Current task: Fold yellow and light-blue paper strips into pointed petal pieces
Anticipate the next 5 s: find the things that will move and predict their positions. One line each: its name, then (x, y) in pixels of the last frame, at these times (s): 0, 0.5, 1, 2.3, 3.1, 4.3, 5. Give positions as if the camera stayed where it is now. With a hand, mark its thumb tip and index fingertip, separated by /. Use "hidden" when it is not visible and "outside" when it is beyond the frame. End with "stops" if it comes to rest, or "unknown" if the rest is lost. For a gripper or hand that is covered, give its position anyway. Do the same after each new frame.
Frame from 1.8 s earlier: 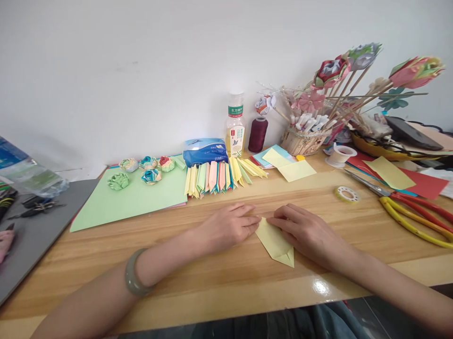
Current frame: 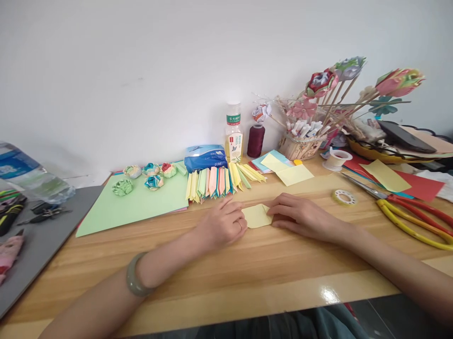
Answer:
left hand: (246, 222)/(243, 227) (244, 221)/(245, 225) (243, 217)/(244, 224) (249, 221)/(256, 225) (240, 222)/(239, 223) (250, 224)/(246, 226) (245, 219)/(245, 225)
right hand: (274, 221)/(269, 219) (272, 214)/(271, 219) (270, 212)/(272, 218) (274, 221)/(264, 222) (287, 228)/(271, 226) (274, 220)/(269, 220) (269, 212)/(272, 219)

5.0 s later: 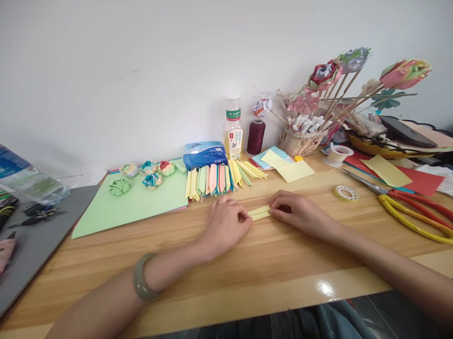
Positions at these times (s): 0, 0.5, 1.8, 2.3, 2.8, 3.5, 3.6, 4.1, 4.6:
left hand: (247, 217)/(246, 223) (248, 221)/(258, 218) (250, 237)/(257, 227) (249, 239)/(254, 226) (251, 236)/(255, 227) (251, 217)/(254, 216) (248, 215)/(253, 216) (247, 215)/(255, 213) (240, 225)/(250, 221)
right hand: (271, 209)/(274, 217) (272, 208)/(274, 215) (282, 202)/(275, 199) (275, 242)/(258, 210) (278, 215)/(263, 204) (264, 209)/(261, 215) (262, 208)/(259, 214) (259, 205)/(259, 208) (264, 199)/(268, 201)

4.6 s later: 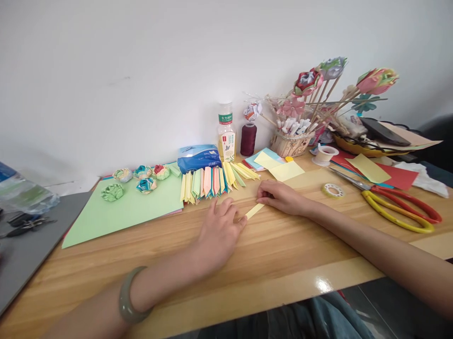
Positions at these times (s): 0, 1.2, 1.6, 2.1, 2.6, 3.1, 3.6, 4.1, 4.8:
yellow paper strip: (253, 211) hidden (256, 217) (256, 154) (240, 169) stops
yellow paper strip: (287, 171) (287, 171) (287, 171) (287, 171) (286, 173) (250, 219) (258, 224) (257, 222) (255, 221)
left hand: (235, 225)/(245, 221) (235, 218)/(234, 228) (242, 220)/(244, 229) (240, 215)/(244, 226) (243, 222)/(249, 229) (244, 232)/(247, 232) (246, 238)/(248, 238) (239, 227)/(245, 233) (235, 225)/(238, 223)
right hand: (257, 199)/(261, 201) (247, 220)/(247, 224) (277, 210)/(272, 219) (268, 162)/(262, 162) (285, 182)/(291, 180) (259, 226)/(256, 230) (277, 216)/(263, 199) (274, 221)/(277, 228) (275, 216)/(278, 217)

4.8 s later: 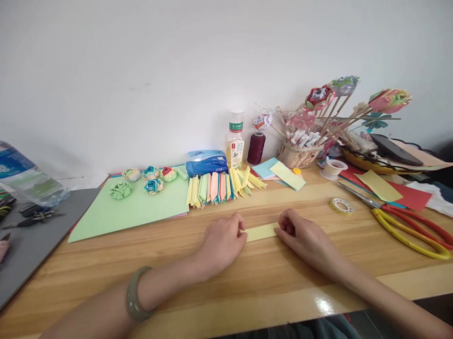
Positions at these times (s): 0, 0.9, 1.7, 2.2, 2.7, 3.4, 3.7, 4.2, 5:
yellow paper strip: (260, 232) (262, 232) (274, 231) (266, 234) (266, 231) (269, 234) (282, 232) (268, 237) (262, 234)
left hand: (239, 233)/(242, 232) (238, 234)/(241, 233) (252, 239)/(267, 235) (241, 252)/(251, 243) (234, 256)/(245, 244) (227, 247)/(245, 245) (238, 230)/(252, 220) (255, 243)/(257, 207) (262, 247)/(247, 207)
right hand: (280, 228)/(284, 229) (283, 230)/(283, 235) (277, 249)/(269, 229) (281, 270)/(268, 235) (255, 301)/(245, 244) (287, 235)/(277, 220) (281, 234)/(284, 238) (259, 267)/(271, 265) (262, 256)/(262, 243)

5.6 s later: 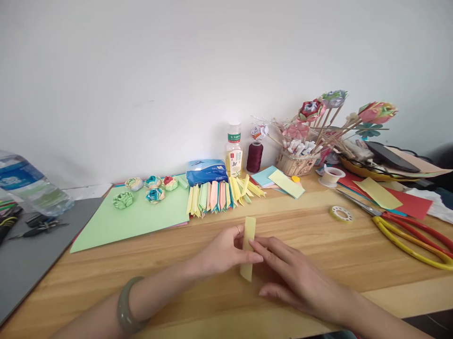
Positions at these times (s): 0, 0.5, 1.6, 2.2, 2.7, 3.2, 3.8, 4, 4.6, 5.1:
yellow paper strip: (248, 248) (248, 247) (267, 236) (265, 231) (262, 230) (262, 228) (263, 230) (265, 232) (276, 257) (277, 258)
left hand: (269, 260)/(265, 242) (265, 260)/(265, 237) (252, 254)/(264, 257) (251, 252)/(259, 253) (253, 255)/(253, 256) (255, 255)/(257, 252) (259, 257)/(257, 255) (257, 254)/(254, 250) (251, 249)/(253, 247) (250, 245)/(258, 243)
right hand: (261, 288)/(248, 239) (262, 279)/(245, 240) (273, 252)/(261, 250) (271, 250)/(267, 253) (268, 242)/(271, 250) (269, 242)/(270, 250) (275, 241)/(269, 243) (281, 242)/(269, 247) (270, 240)/(267, 239) (266, 230)/(266, 235)

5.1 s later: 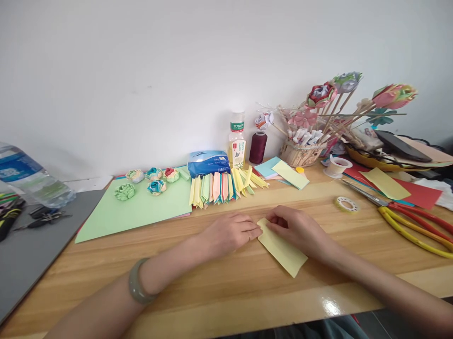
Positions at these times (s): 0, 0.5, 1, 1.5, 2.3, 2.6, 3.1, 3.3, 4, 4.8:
yellow paper strip: (282, 248) (280, 252) (279, 252) (281, 251) (267, 223) (265, 222) (263, 221) (263, 221) (265, 220) (268, 251)
left hand: (255, 235)/(263, 233) (254, 234)/(261, 234) (245, 232)/(262, 234) (242, 230)/(261, 234) (257, 242)/(261, 241) (259, 243)/(256, 245) (259, 243)/(254, 246) (260, 243)/(262, 241) (264, 244)/(260, 242) (250, 235)/(257, 236)
right hand: (271, 221)/(270, 226) (272, 233)/(266, 233) (274, 234)/(265, 233) (295, 238)/(281, 238) (276, 238)/(273, 244) (272, 232)/(274, 239) (271, 230)/(274, 237) (271, 230)/(273, 236) (281, 231)/(271, 237) (269, 224)/(270, 228)

